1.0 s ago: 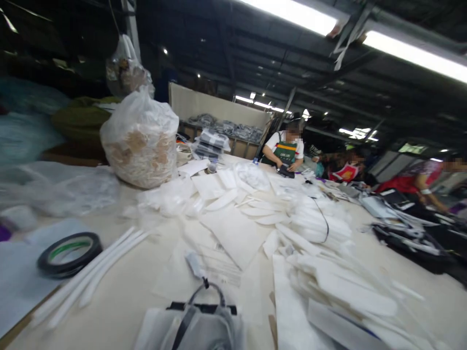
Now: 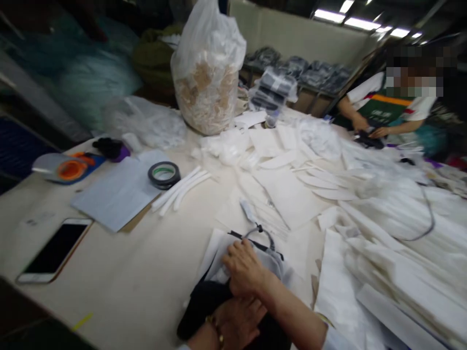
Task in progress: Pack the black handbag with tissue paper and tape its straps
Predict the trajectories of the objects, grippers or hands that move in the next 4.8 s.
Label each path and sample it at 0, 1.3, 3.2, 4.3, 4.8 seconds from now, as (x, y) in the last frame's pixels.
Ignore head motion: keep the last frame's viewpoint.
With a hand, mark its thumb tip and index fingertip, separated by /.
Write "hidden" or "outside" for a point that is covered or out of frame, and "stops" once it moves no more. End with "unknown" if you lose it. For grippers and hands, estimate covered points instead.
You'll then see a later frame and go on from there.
black handbag with wrapped straps: (235, 292) (232, 307) hidden hidden hidden
right hand: (228, 280)/(224, 268) (217, 263)/(212, 262) unknown

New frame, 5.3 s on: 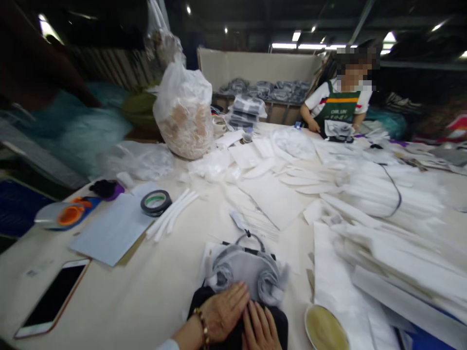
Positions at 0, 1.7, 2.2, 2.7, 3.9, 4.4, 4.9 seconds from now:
black handbag with wrapped straps: (241, 297) (241, 287) (239, 273) (242, 264) (245, 261) (246, 262) (241, 270)
round tub of yellow paste: (326, 330) (326, 330) (326, 330) (330, 332) (295, 326) stops
long translucent tissue paper strip: hidden hidden hidden hidden (344, 287) (342, 280) (296, 287)
left hand: (242, 314)/(252, 299) (255, 246)/(258, 251) (253, 244)/(252, 251) (253, 245)/(251, 253) (254, 247)/(253, 255) (254, 245)/(253, 254) (254, 242)/(255, 253)

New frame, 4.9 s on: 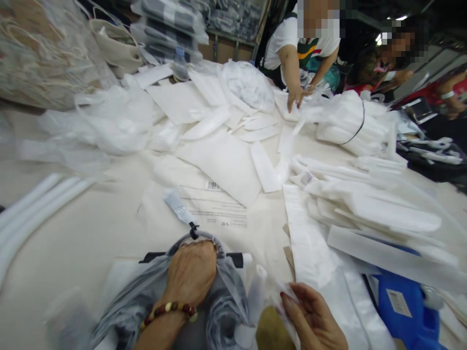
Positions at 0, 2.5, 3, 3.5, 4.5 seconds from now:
black handbag with wrapped straps: (182, 316) outside outside outside outside
long translucent tissue paper strip: (276, 292) hidden (204, 245) (204, 243) hidden
left hand: (204, 248)/(210, 260) (189, 245)/(191, 226) (193, 245)/(203, 239) (195, 247)/(203, 238) (198, 257)/(201, 254)

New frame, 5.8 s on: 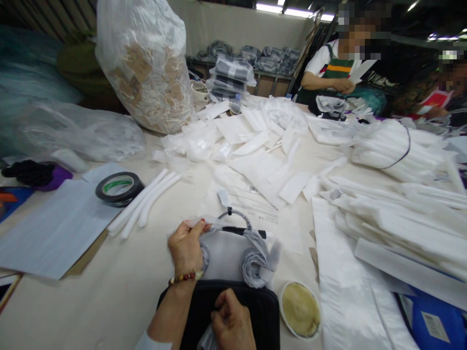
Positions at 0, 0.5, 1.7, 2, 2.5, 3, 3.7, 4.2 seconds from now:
long translucent tissue paper strip: (208, 227) (229, 257) (225, 271) (225, 274) (224, 277) (223, 289) (223, 297) (223, 296)
left hand: (206, 218)/(206, 219) (224, 278)/(235, 282) (218, 291)/(229, 292) (205, 309)/(218, 297) (207, 329)/(220, 316) (203, 323)/(219, 306) (200, 334)/(220, 319) (204, 334)/(220, 321)
right hand: (217, 317)/(214, 311) (215, 313)/(211, 304) (237, 299)/(225, 287) (237, 301)/(225, 295) (229, 321)/(216, 314) outside outside outside

